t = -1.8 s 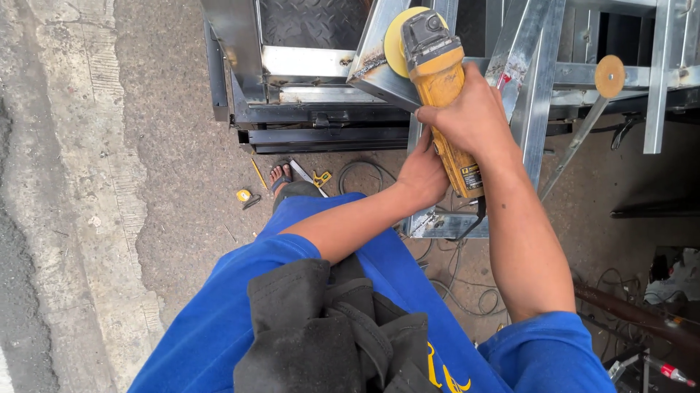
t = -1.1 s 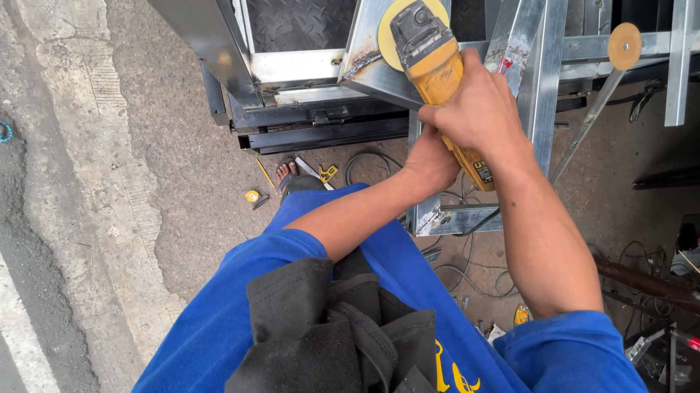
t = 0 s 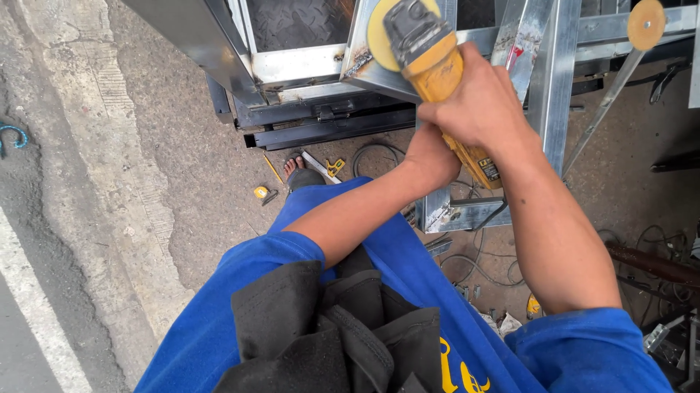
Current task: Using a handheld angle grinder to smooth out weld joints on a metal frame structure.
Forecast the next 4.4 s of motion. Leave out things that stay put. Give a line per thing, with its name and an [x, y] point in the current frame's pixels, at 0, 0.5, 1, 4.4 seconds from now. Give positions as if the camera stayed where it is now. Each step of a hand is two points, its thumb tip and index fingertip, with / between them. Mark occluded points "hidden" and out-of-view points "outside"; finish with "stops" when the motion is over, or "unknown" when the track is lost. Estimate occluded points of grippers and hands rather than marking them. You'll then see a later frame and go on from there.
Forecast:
left hand: [453, 149]/[470, 140] [463, 158]/[471, 159] [455, 211]/[463, 209] unknown

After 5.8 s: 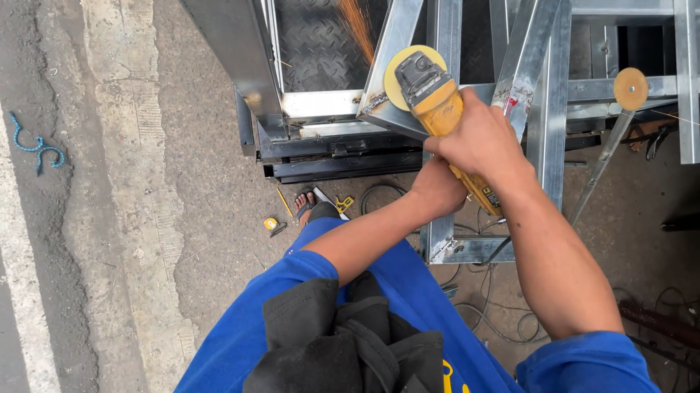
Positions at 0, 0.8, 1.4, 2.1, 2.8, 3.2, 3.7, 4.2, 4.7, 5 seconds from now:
yellow angle grinder: [442, 116] [442, 114] [441, 118] [443, 114] [441, 122] [446, 115] [444, 124] [457, 118] [444, 121] [438, 125]
left hand: [469, 179]/[465, 185] [471, 186]/[467, 192] [461, 186]/[464, 185] [457, 187]/[467, 182] [457, 187]/[465, 185] [457, 189]/[464, 189] [461, 190]/[464, 187] [468, 194]/[465, 163] [492, 190]/[457, 156] [490, 194]/[458, 157]

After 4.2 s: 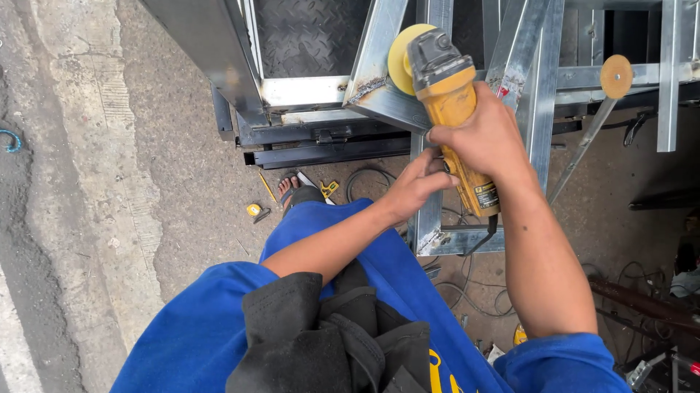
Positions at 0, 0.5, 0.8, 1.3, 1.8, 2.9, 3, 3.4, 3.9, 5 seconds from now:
yellow angle grinder: [452, 108] [439, 111] [433, 115] [439, 115] [426, 115] [497, 141] [502, 169] [509, 232] [483, 227] [455, 188]
welded steel tube frame: [382, 103] [382, 103] [382, 103] [382, 103] [382, 103] [383, 97] [385, 97] [426, 164] [407, 165] [407, 165]
left hand: [460, 187]/[458, 153] [486, 186]/[451, 148] [485, 190]/[451, 149] [471, 199]/[436, 148] [466, 195]/[436, 154] [367, 10]/[345, 18] [379, 17]/[355, 41] [416, 101]/[396, 107] [387, 102]/[375, 114] [475, 195]/[460, 190]
right hand: [425, 136]/[458, 95] [413, 141]/[446, 100] [410, 146]/[443, 105] [412, 143]/[450, 100] [404, 147]/[439, 110] [466, 161]/[502, 134] [471, 182]/[507, 161] [476, 239]/[508, 229] [465, 255]/[492, 222] [448, 203]/[470, 177]

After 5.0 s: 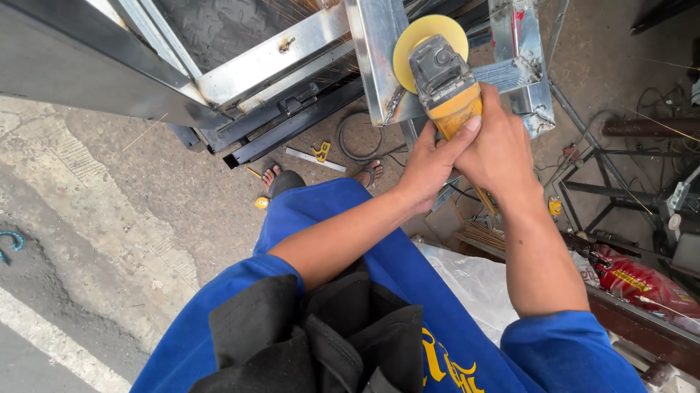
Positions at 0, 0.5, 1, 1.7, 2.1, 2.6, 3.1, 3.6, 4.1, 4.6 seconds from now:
yellow angle grinder: [455, 112] [454, 113] [452, 114] [447, 111] [439, 108] [441, 108] [435, 103] [427, 98] [425, 98] [419, 90]
left hand: [482, 115]/[460, 109] [480, 118]/[457, 112] [476, 119]/[454, 113] [472, 115]/[451, 110] [466, 114]/[447, 110] [467, 112]/[449, 110] [455, 119]/[452, 102] [447, 114]/[445, 97] [445, 115]/[443, 98] [440, 111]/[439, 96]
right hand: [454, 132]/[467, 93] [457, 135]/[465, 96] [455, 134]/[462, 99] [455, 129]/[461, 95] [451, 130]/[452, 95] [450, 130]/[456, 92] [444, 131]/[456, 88] [437, 127]/[447, 87] [436, 132]/[446, 90] [429, 125]/[436, 74]

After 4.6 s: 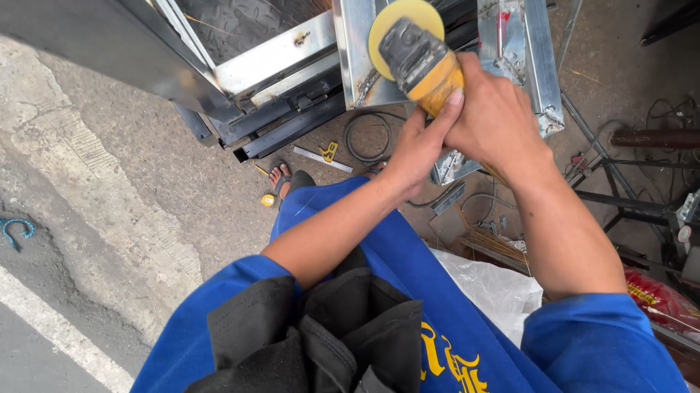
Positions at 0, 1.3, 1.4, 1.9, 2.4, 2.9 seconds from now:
yellow angle grinder: [435, 83] [420, 84] [423, 77] [421, 82] [412, 87] [404, 82]
left hand: [456, 102]/[453, 91] [441, 97]/[451, 89] [440, 93]/[453, 87] [440, 100]/[450, 90] [431, 100]/[443, 88] [423, 96]/[425, 80]
right hand: [444, 118]/[452, 68] [435, 116]/[444, 75] [434, 113]/[444, 69] [430, 118]/[441, 70] [425, 114]/[434, 72] [412, 112]/[421, 70]

